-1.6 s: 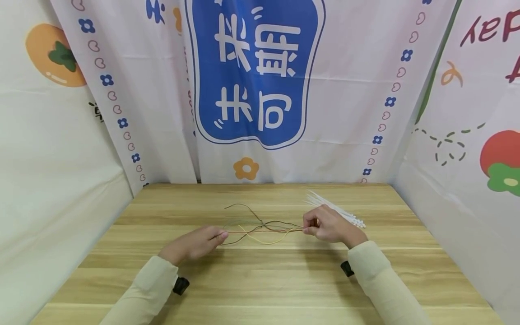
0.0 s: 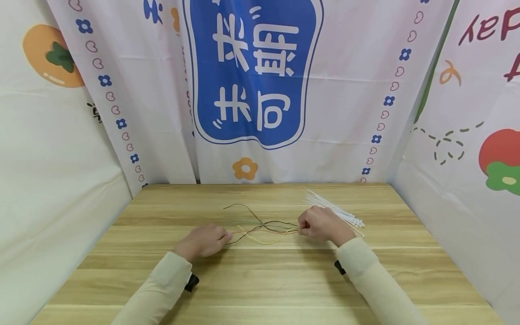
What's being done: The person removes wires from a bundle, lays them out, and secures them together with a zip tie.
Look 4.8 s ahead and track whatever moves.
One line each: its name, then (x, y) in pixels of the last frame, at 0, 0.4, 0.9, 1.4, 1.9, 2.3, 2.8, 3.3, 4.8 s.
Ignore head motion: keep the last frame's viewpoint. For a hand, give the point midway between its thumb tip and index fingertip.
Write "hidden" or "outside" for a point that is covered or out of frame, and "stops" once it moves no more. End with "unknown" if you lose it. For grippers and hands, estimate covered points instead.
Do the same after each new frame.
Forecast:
left hand: (219, 241) (217, 241) (213, 239) (221, 236) (239, 227) (252, 232) (255, 231) stops
right hand: (296, 233) (295, 232) (296, 231) (295, 227) (301, 226) (309, 229) (321, 232) (334, 232) (350, 233)

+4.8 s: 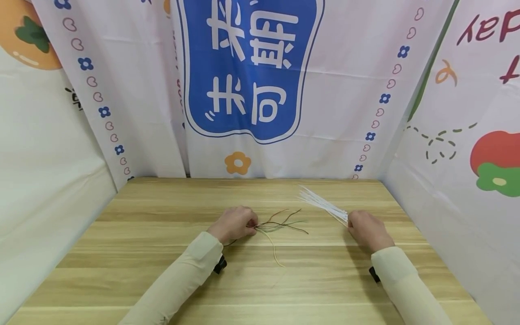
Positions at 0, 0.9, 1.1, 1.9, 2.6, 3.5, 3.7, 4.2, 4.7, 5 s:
white zip tie: hidden (325, 211) (324, 211) (322, 211) (315, 216) (298, 230) (292, 228) (278, 239) (270, 244) (266, 244)
right hand: (343, 230) (341, 228) (340, 227) (334, 223) (330, 224) (308, 236) (303, 241) (293, 250) (282, 253) (276, 253)

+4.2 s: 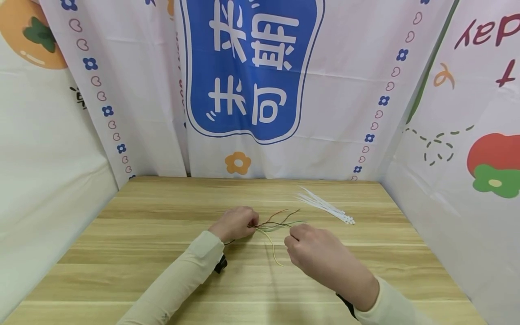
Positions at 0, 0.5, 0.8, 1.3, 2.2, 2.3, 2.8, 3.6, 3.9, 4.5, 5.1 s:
white zip tie: (276, 237) (268, 242) (264, 242) (263, 242) (262, 237) (262, 236) (259, 223) stops
left hand: (248, 229) (247, 229) (247, 229) (248, 229) (248, 229) (248, 229) (245, 224) (243, 211) (247, 211) (248, 211) (251, 209)
right hand: (291, 247) (280, 251) (275, 251) (273, 250) (267, 248) (267, 247) (264, 246) (263, 246) stops

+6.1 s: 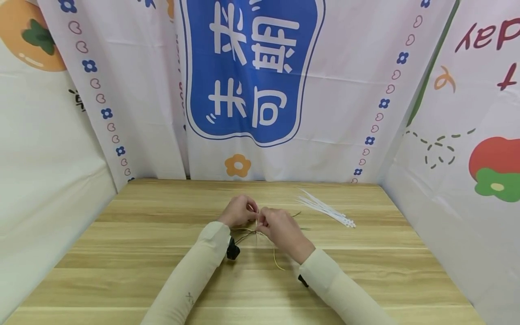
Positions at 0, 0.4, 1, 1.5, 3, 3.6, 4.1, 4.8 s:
right hand: (251, 226) (252, 222) (251, 216) (252, 213) (250, 213) (250, 214) (249, 215) (253, 212)

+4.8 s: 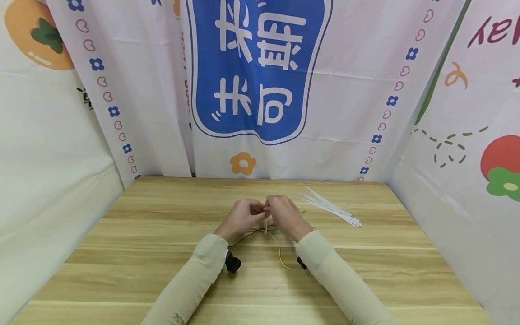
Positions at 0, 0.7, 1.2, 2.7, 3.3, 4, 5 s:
white zip tie: (266, 224) (266, 226) (264, 228) (268, 227) (269, 222) (267, 220) (266, 213)
left hand: (263, 212) (263, 214) (261, 218) (262, 219) (263, 227) (261, 227) (257, 234)

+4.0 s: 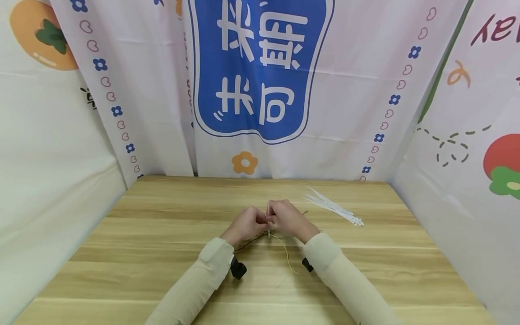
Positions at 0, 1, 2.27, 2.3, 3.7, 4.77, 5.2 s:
bunch of thin colored wires: (269, 234) (270, 231) (267, 230) (267, 230) (268, 224) (268, 219) (267, 218)
white zip tie: (269, 219) (268, 212) (267, 205) (267, 205) (264, 208) stops
left hand: (263, 226) (259, 233) (257, 229) (257, 229) (256, 225) (247, 221) (247, 217)
right hand: (262, 218) (260, 203) (263, 235) (263, 234) (273, 227) stops

